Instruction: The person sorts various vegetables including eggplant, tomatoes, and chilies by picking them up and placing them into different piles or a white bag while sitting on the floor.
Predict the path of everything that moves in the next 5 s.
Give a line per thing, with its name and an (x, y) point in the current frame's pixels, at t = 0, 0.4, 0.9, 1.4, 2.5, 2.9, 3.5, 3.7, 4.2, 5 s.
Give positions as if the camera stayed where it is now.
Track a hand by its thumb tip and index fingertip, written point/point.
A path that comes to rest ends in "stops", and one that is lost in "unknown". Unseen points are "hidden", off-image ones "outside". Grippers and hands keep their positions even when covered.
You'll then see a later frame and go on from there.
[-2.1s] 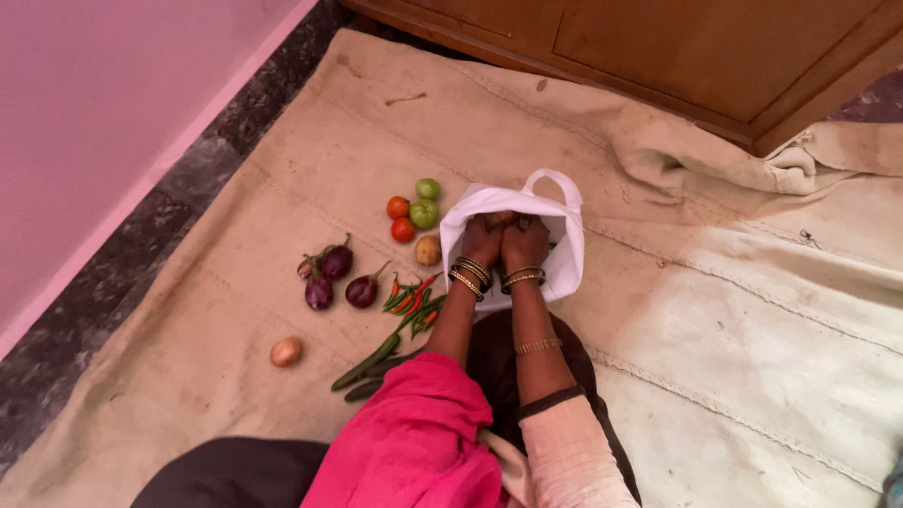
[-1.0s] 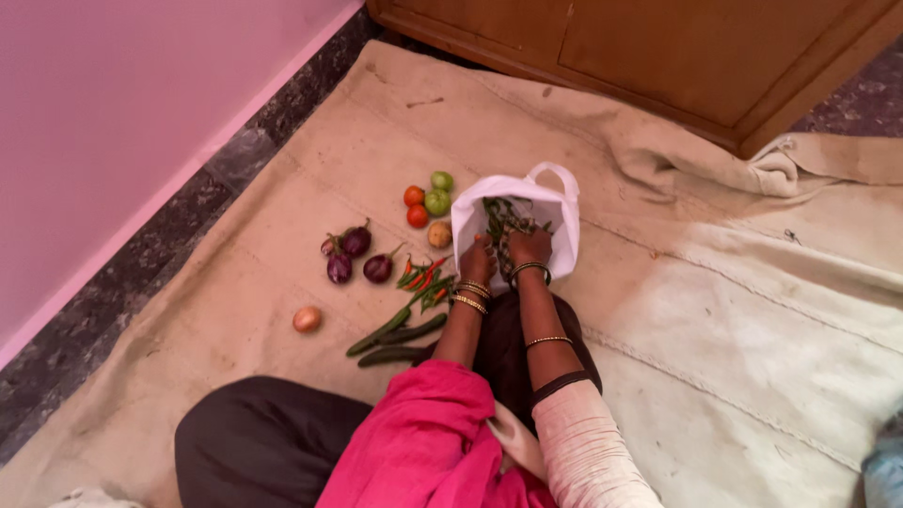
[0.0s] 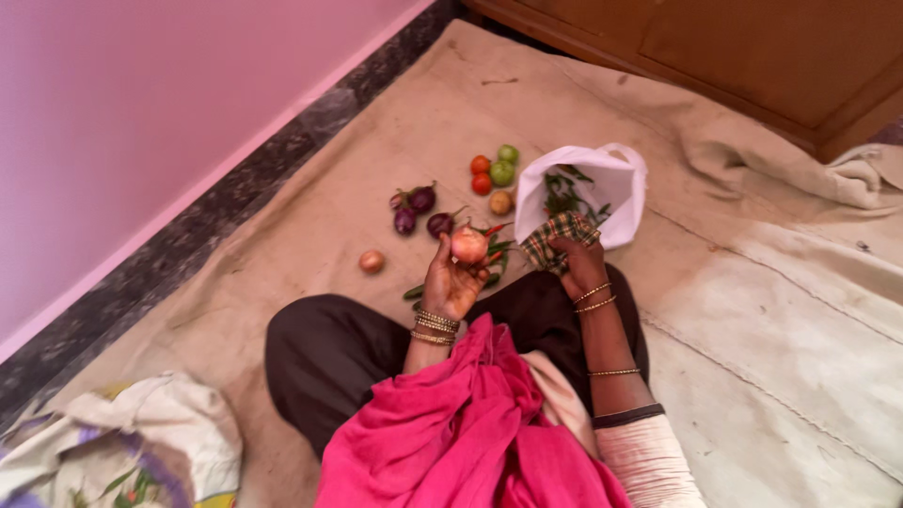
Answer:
pinkish onion: (468, 246) (455, 265) (457, 255) (456, 254) (455, 259) (458, 258) (456, 267) (468, 266) stops
checkered cloth: (556, 237) (525, 258) (466, 270) (463, 276) (465, 281) (465, 277) (478, 273) (498, 265) (470, 281) (475, 273)
left hand: (440, 235)/(467, 230) (433, 261)/(446, 242) (447, 255)/(458, 237) (444, 256)/(453, 239) (441, 257)/(451, 244) (446, 258)/(454, 244) (458, 262)/(459, 245) (469, 276)/(464, 249) (476, 290)/(474, 251) (471, 283)/(467, 244)
right hand: (552, 238)/(564, 212) (517, 260)/(519, 240) (484, 278)/(466, 251) (471, 288)/(460, 261) (476, 288)/(462, 264) (478, 284)/(465, 257) (491, 286)/(477, 256) (502, 273)/(494, 244) (481, 284)/(468, 263) (483, 278)/(474, 255)

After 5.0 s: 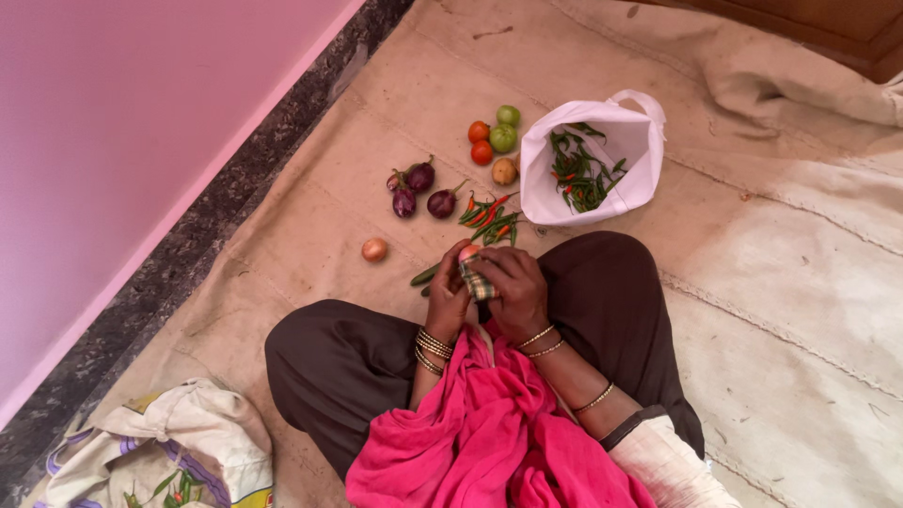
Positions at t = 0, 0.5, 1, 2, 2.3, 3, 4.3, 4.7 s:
checkered cloth: (478, 279) (505, 261) (481, 276) (464, 289) (458, 306) (475, 285) (480, 284) (482, 281)
left hand: (477, 283)/(468, 241) (481, 283)/(475, 244) (454, 263)/(460, 241) (444, 264)/(461, 251) (429, 264)/(458, 255) (454, 266)/(463, 248) stops
right hand: (488, 283)/(474, 261) (509, 271)/(489, 246) (502, 288)/(473, 257) (492, 303)/(460, 276) (482, 316)/(452, 296) (505, 299)/(470, 268) (504, 297)/(479, 265) (506, 296)/(480, 264)

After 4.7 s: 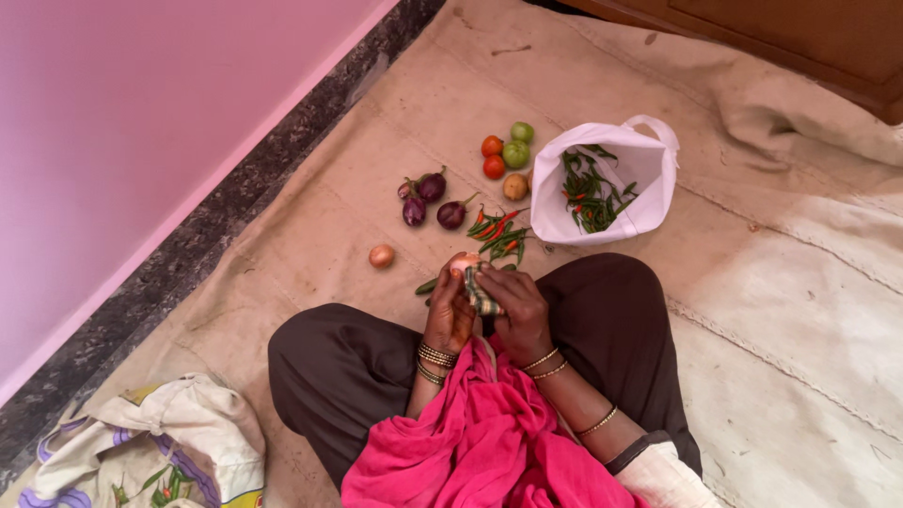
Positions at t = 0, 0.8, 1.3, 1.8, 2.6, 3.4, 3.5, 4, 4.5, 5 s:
right hand: (504, 308)/(480, 274) (496, 308)/(474, 282) (505, 294)/(492, 264) (512, 292)/(496, 260) (506, 297)/(491, 268) (497, 300)/(481, 275) (491, 307)/(474, 284) (511, 300)/(498, 269) (506, 299)/(488, 269) (512, 299)/(496, 270)

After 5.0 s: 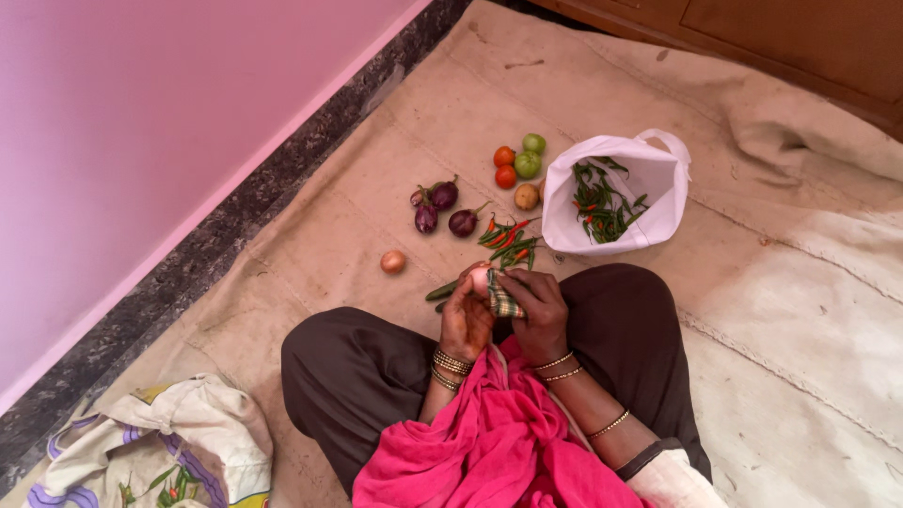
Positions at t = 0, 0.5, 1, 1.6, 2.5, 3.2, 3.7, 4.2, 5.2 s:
pinkish onion: (481, 281) (476, 274) (476, 270) (480, 278) (463, 266) (475, 281) (484, 284) (477, 277) (474, 275)
checkered cloth: (504, 296) (490, 298) (485, 302) (502, 290) (474, 299) (500, 287) (500, 283) (492, 292) (487, 297)
left hand: (466, 277)/(481, 263) (461, 277)/(479, 268) (459, 273)/(470, 269) (465, 275)/(479, 266) (450, 272)/(478, 266) (459, 283)/(464, 272) (474, 289)/(482, 268) stops
right hand: (518, 304)/(502, 275) (506, 307)/(490, 281) (502, 310)/(483, 286) (518, 300)/(501, 270) (495, 311)/(474, 288) (510, 293)/(496, 268) (515, 299)/(494, 268) (512, 306)/(490, 275) (509, 309)/(485, 278)

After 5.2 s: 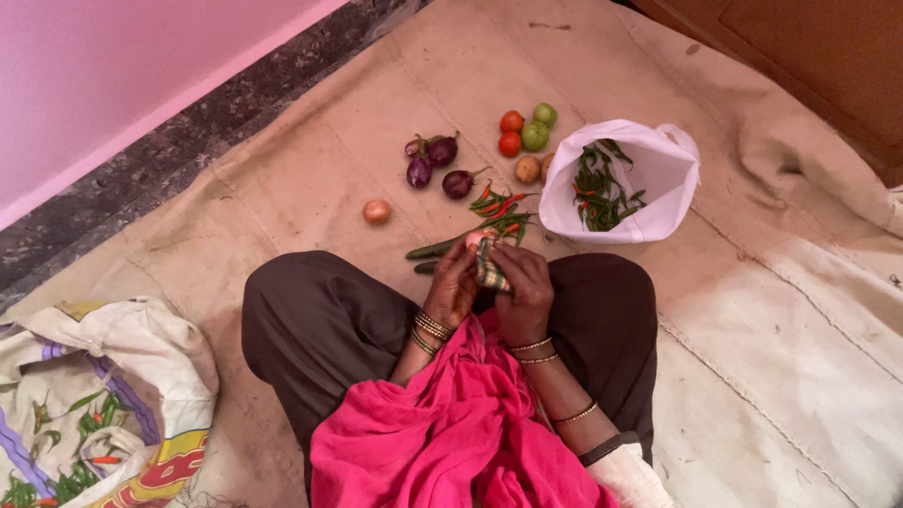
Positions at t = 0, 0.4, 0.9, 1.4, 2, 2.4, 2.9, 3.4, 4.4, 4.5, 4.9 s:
pinkish onion: (477, 243) (479, 240) (480, 242) (487, 249) (494, 251) (482, 250) (480, 250) (478, 244) stops
checkered cloth: (491, 267) (489, 274) (491, 269) (505, 263) (531, 263) (502, 266) (499, 266) (510, 260) (482, 278) (489, 272) (490, 274)
left hand: (472, 248)/(484, 232) (465, 244)/(473, 222) (472, 246)/(483, 228) (490, 258)/(497, 232) (493, 265)/(492, 226) (484, 259)/(491, 232) (480, 254)/(497, 231) (467, 244)/(476, 232) (456, 242)/(467, 225) (457, 244)/(473, 228) (465, 244)/(478, 230)
right hand: (510, 283)/(494, 248) (505, 287)/(490, 256) (509, 284)/(495, 250) (519, 282)/(505, 246) (527, 269)/(524, 244) (521, 284)/(506, 251) (515, 282)/(501, 256) (518, 277)/(508, 244) (494, 286)/(479, 261) (500, 283)/(487, 255) (507, 288)/(487, 257)

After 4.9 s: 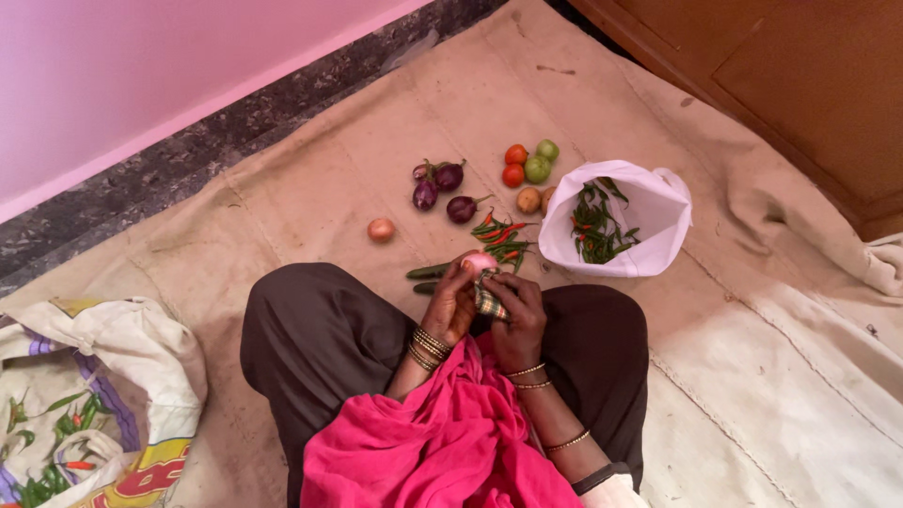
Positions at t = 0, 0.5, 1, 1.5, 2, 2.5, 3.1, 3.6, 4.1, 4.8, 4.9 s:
right hand: (505, 311)/(488, 280) (502, 312)/(487, 281) (500, 312)/(487, 283) (506, 299)/(496, 268) (506, 299)/(497, 264) (502, 309)/(488, 276) (508, 304)/(499, 270) (497, 310)/(483, 281) stops

